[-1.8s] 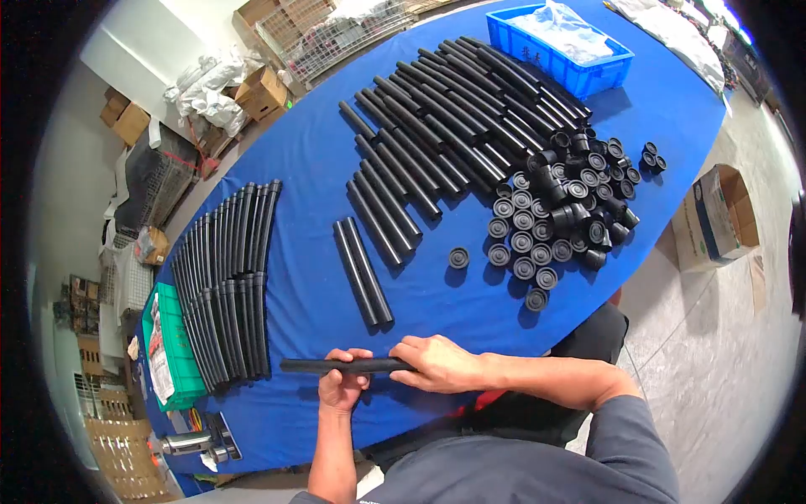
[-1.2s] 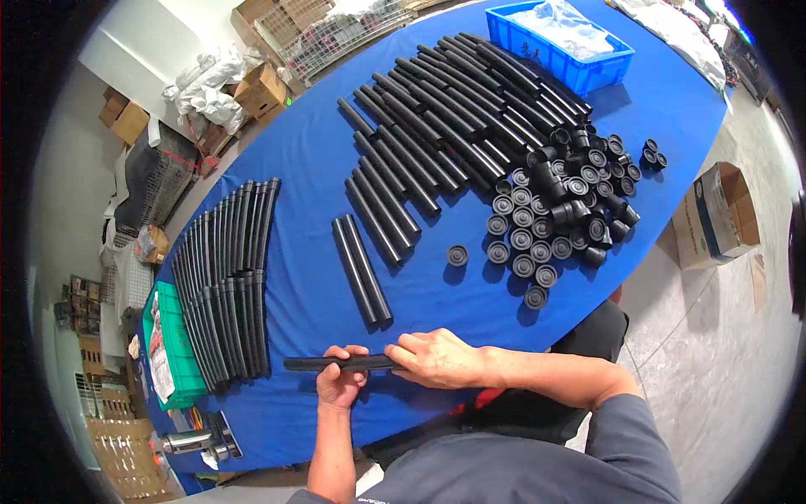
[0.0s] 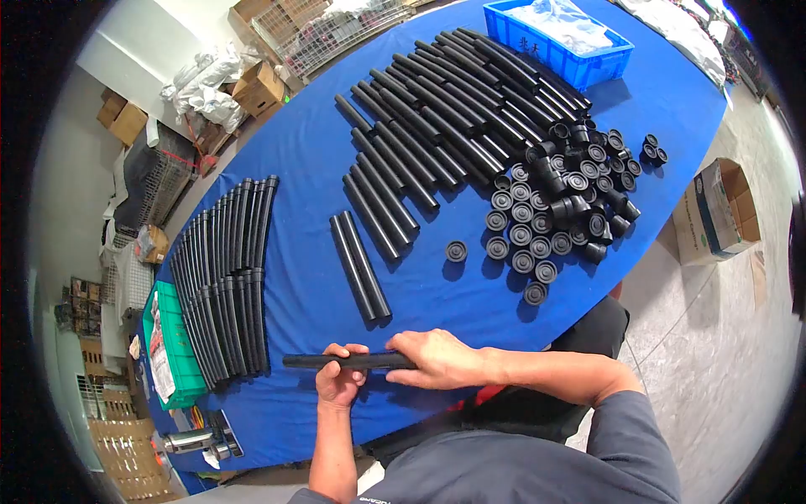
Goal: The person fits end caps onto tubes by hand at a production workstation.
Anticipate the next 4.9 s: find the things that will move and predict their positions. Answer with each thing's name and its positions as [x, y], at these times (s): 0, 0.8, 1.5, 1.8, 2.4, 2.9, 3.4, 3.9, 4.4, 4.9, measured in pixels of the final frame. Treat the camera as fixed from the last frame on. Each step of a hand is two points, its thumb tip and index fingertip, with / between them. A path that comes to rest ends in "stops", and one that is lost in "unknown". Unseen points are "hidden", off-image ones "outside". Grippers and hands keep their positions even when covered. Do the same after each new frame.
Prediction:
black tube with fitted end cap: [351, 362] [351, 359] [350, 360] [350, 360] [349, 360] [350, 364] [349, 360] [354, 358] [364, 369] [368, 368]
left hand: [330, 366]/[342, 353] [331, 366]/[342, 350] [330, 365]/[341, 351] [330, 364]/[342, 350] [330, 364]/[341, 351] [332, 369]/[344, 355] [332, 366]/[342, 351] [339, 357]/[366, 359] [384, 374]/[366, 352] [373, 371]/[366, 359]

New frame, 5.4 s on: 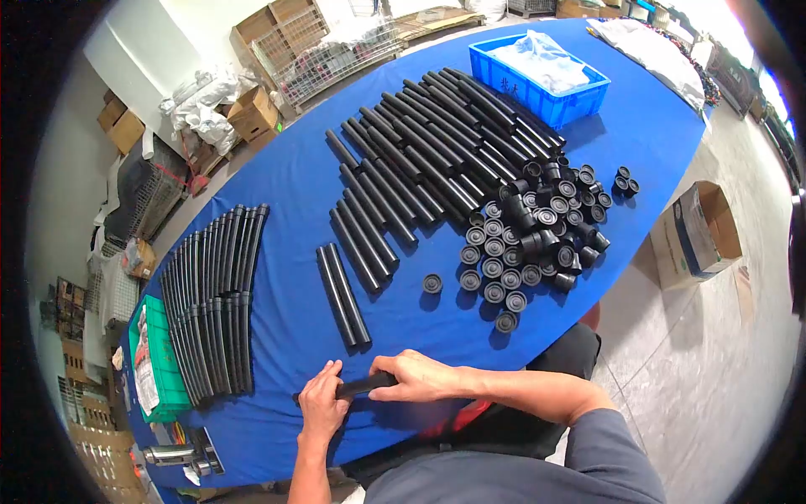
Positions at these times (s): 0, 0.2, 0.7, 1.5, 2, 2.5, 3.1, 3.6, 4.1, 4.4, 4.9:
left hand: [344, 391]/[338, 385] [344, 388]/[339, 377] [345, 389]/[338, 381] [345, 391]/[338, 384] [347, 392]/[339, 385] [375, 420]/[367, 404] [327, 390]/[333, 373] [324, 391]/[324, 376] stops
right hand: [380, 398]/[375, 375] [379, 395]/[376, 373] [379, 393]/[376, 374] [376, 393]/[369, 373] [374, 398]/[373, 377] [374, 391]/[375, 368] [367, 386]/[369, 367] [371, 392]/[377, 381] stops

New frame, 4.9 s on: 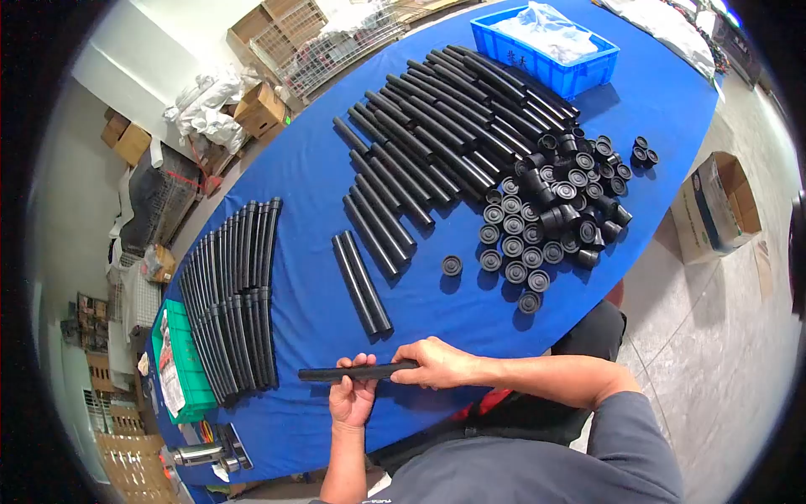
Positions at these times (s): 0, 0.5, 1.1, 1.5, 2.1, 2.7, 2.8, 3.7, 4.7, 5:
black tube with fitted end cap: [360, 372] [359, 373] [358, 370] [358, 369] [367, 368] [288, 334] [280, 334] [272, 328] [275, 336] [275, 336]
black plastic tube: [354, 286] [354, 286] [354, 286] [354, 286] [354, 286] [354, 286] [354, 286] [354, 286] [341, 297] [339, 358]
left hand: [345, 380]/[346, 363] [344, 382]/[345, 364] [343, 378]/[345, 362] [342, 379]/[345, 358] [353, 383]/[343, 363] [292, 354]/[279, 345] [285, 348]/[272, 340] [279, 336]/[264, 326] [346, 305]/[323, 288] [338, 379]/[328, 360]
right hand: [394, 380]/[396, 367] [399, 380]/[396, 363] [395, 379]/[395, 361] [393, 376]/[394, 366] [401, 370]/[395, 352] [403, 359]/[395, 327] [402, 359]/[394, 329] [402, 358]/[396, 332] [440, 284]/[429, 264] [423, 329]/[404, 305]

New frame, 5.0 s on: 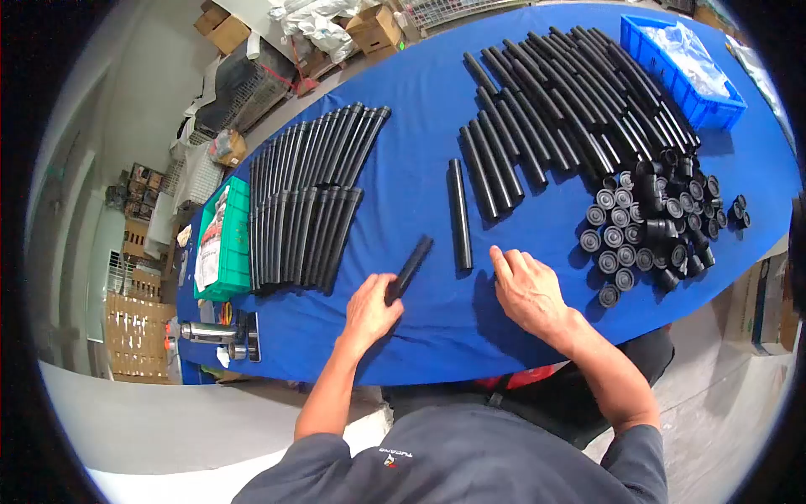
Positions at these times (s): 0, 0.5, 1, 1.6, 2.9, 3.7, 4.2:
black plastic tube: [403, 281] [398, 303] [440, 335] [439, 331] [431, 327] stops
left hand: [396, 301]/[392, 279] [391, 316]/[392, 298] [431, 347]/[437, 326] [436, 351]/[436, 328] [447, 365]/[444, 355] [430, 393]/[437, 382] [440, 377]/[441, 367]
right hand: [506, 281]/[498, 250] [460, 343]/[461, 317] [459, 354]/[444, 325] [461, 340]/[453, 324] [457, 340]/[447, 319] stops

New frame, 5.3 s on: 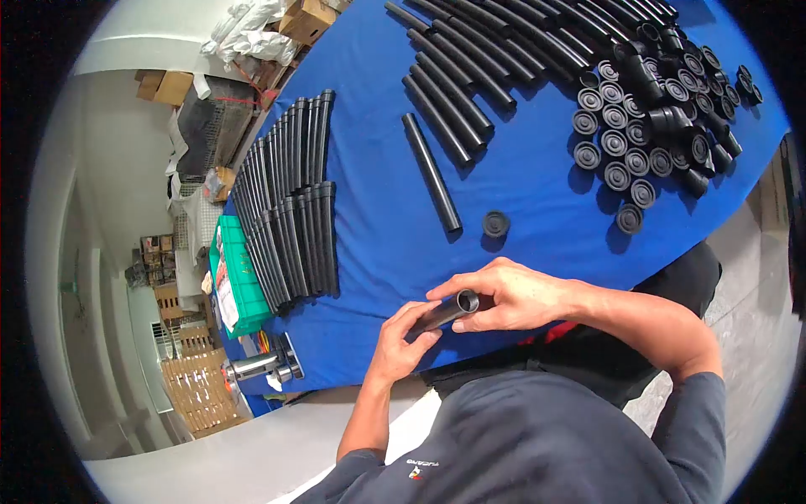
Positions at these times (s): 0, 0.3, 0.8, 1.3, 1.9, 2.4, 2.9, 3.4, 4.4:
black plastic tube: [437, 318] [436, 314] [405, 303] [424, 312] [390, 284] [392, 281] [396, 283] [391, 283] [398, 283]
round black end cap: [496, 224] [496, 224] [496, 224] [496, 224] hidden hidden [472, 255] [467, 263] [472, 275]
left hand: [438, 332]/[435, 305] [436, 330]/[429, 310] [386, 315]/[396, 291] [407, 320]/[423, 300] [389, 287]/[393, 264] [404, 284]/[404, 261] [404, 284]/[406, 264] [402, 284]/[405, 265] [418, 286]/[421, 265]
right hand: [461, 327]/[435, 297] [458, 327]/[445, 294] [455, 332]/[437, 302] [454, 325]/[431, 289] [475, 269]/[461, 220] [503, 239]/[483, 218] [461, 275]/[458, 249] [461, 279]/[451, 255] [451, 293]/[443, 265]

